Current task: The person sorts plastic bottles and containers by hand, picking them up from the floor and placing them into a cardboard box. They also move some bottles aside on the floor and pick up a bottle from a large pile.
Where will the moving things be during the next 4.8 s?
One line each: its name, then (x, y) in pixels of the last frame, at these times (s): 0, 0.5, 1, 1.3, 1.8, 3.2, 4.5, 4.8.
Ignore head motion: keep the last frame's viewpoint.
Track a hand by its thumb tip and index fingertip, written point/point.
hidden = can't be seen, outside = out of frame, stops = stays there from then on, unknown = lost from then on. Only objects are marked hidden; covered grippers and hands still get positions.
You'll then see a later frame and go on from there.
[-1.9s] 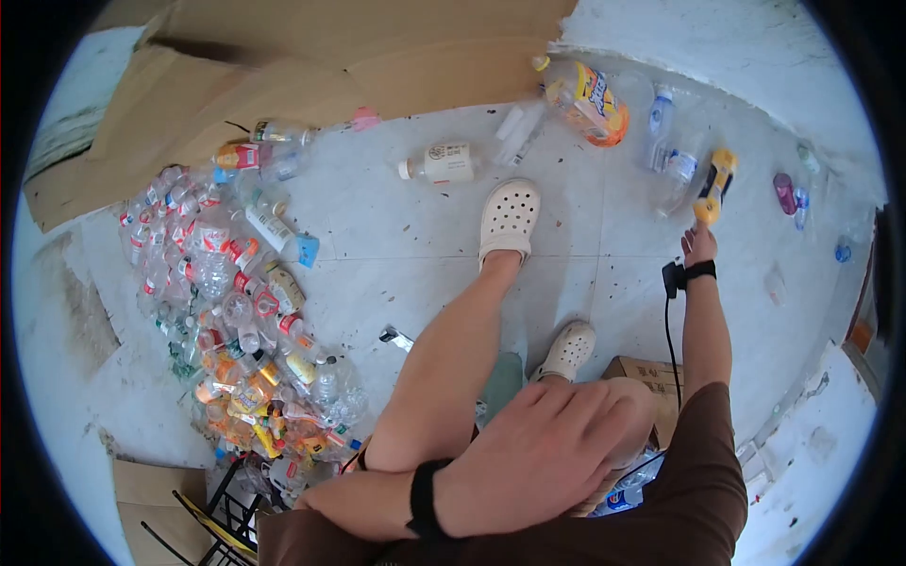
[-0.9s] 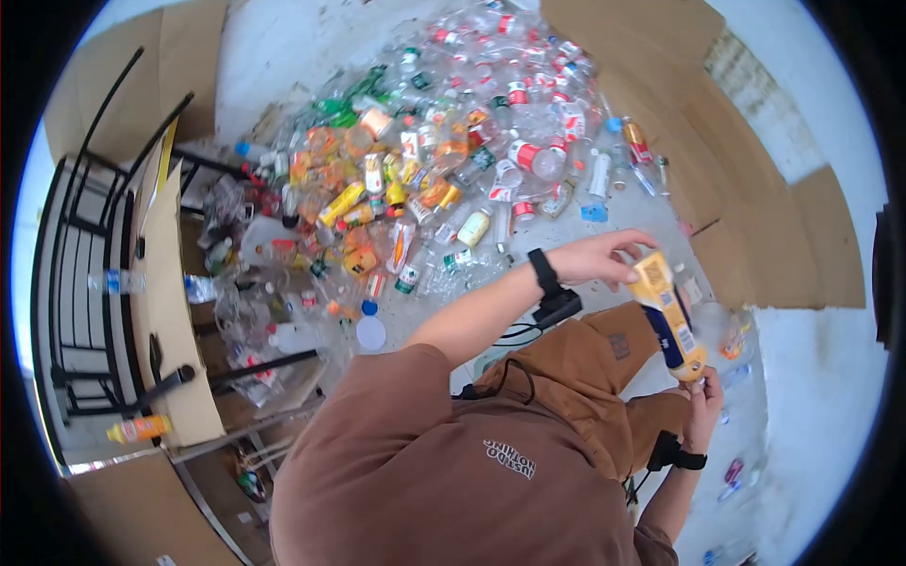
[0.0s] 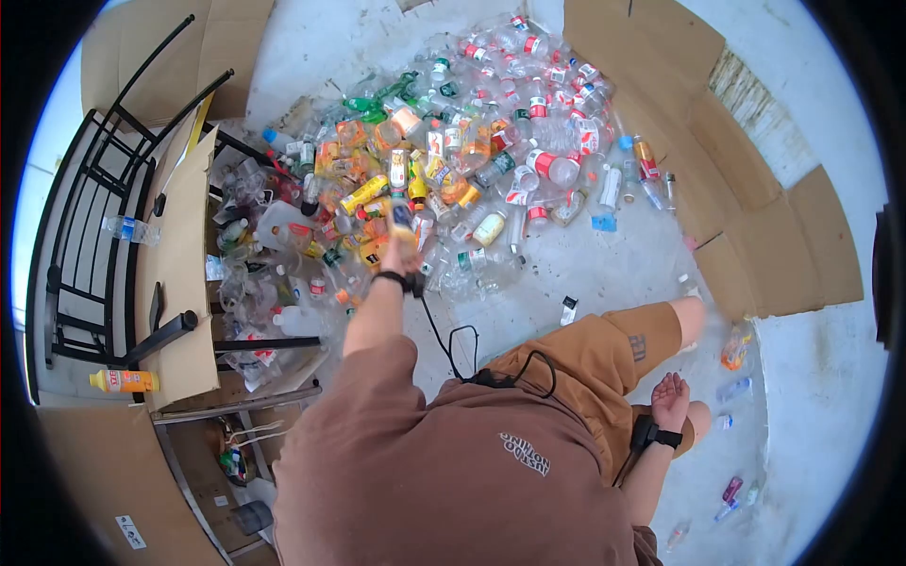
yellow bottle with dark blue label: (401, 222) (380, 133) stops
large clear bottle with orange label: (736, 345) (736, 345) (736, 345) (736, 345) (736, 345) (735, 353) (718, 306) (507, 224)
left hand: (394, 232)/(407, 238) (474, 223)/(473, 230) (519, 255)/(518, 253) (630, 276)/(635, 269) (597, 280)/(602, 274) (743, 367)/(751, 361) (704, 278)/(707, 265) (506, 246)/(500, 239)
right hand: (683, 378)/(675, 374) (683, 381)/(676, 376) (685, 383)/(678, 376) (692, 393)/(686, 384) (692, 401)/(688, 391) (733, 371)/(739, 380) (723, 375)/(754, 363) (693, 381)/(688, 371)

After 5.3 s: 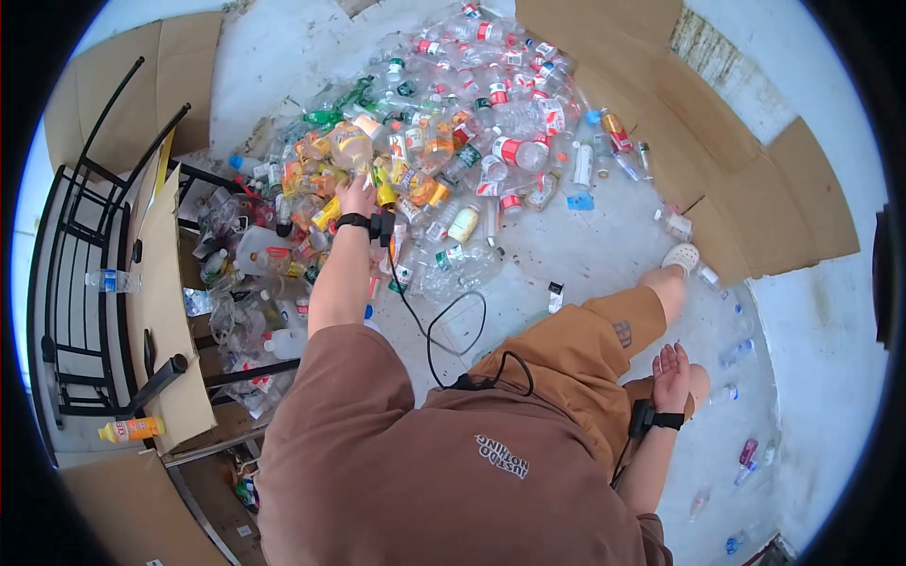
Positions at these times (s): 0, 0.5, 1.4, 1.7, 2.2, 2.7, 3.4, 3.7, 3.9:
large clear bottle with orange label: (351, 150) (373, 136) stops
left hand: (366, 178)/(358, 176) (491, 259)/(489, 256) (432, 300)/(432, 300) (427, 305)/(426, 304) (433, 305)/(434, 304) (438, 306)/(438, 304) (494, 253)/(492, 249) (586, 194)/(587, 187) (616, 163)/(622, 152)
right hand: (684, 353)/(676, 344) (685, 358)/(681, 349) (685, 357)/(680, 348) (685, 358)/(680, 349) (686, 359)/(682, 350) (689, 369)/(687, 359) (686, 354)/(683, 345) (689, 331)/(683, 327) (691, 322)/(684, 321)

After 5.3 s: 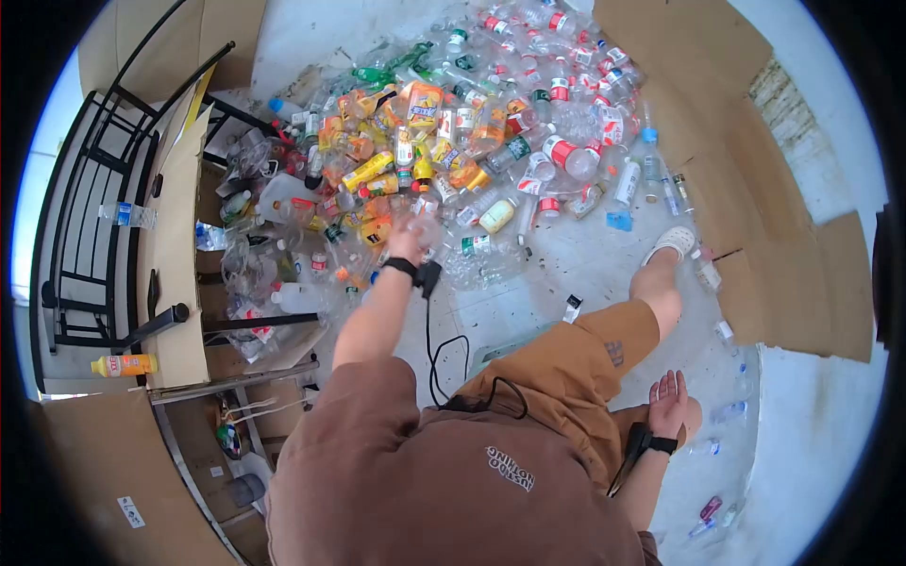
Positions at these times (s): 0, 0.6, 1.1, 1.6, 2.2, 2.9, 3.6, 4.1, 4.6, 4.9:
clear bottle with blue and white label: (705, 447) (705, 447) (705, 447) (705, 447) (705, 447) (714, 439) (704, 476) outside outside outside
left hand: (420, 227)/(415, 210) (515, 250)/(522, 243) (640, 317)/(653, 307) (709, 374)/(717, 369) (730, 379)/(738, 378) (720, 380)/(727, 379) (704, 371)/(709, 373) (671, 370)/(675, 371) (661, 363)/(664, 362) (660, 362)/(663, 362)
right hand: (684, 382)/(679, 370) (683, 401)/(683, 391) (695, 429)/(696, 416) (685, 509)/(687, 501) (689, 449)/(680, 458) (703, 434)/(709, 441) (690, 498)/(693, 492) outside outside outside

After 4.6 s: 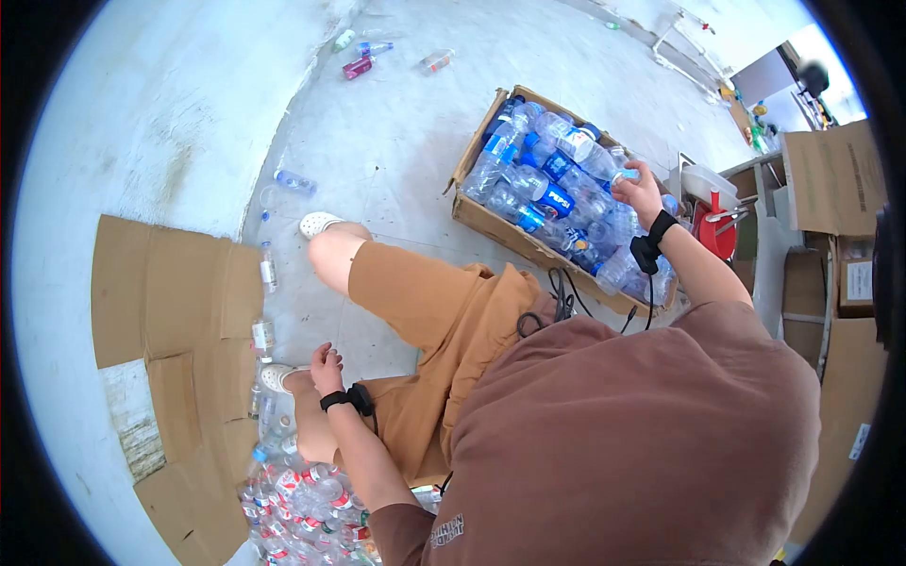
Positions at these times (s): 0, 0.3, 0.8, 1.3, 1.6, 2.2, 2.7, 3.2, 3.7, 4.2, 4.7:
pale blue translucent bottle: (294, 183) (294, 183) (294, 183) (294, 183) (294, 183) (292, 181) (310, 179) (577, 100) (681, 192) (663, 222) hidden
left hand: (332, 351)/(329, 343) (333, 352)/(330, 343) (333, 350)/(331, 342) (328, 344)/(325, 336) (316, 331)/(311, 322) (298, 307)/(291, 293) (314, 307)/(307, 294) (343, 336)/(341, 326) (341, 343)/(339, 334) stops
right hand: (618, 178)/(621, 169) (611, 181)/(621, 175) (607, 159)/(611, 150) (415, 151)/(410, 147) (344, 182)/(346, 179) (304, 199)/(297, 193) (318, 188)/(314, 183) (613, 154)/(600, 132) (683, 222)/(683, 204) (661, 231)/(656, 218) (668, 183)/(663, 182)

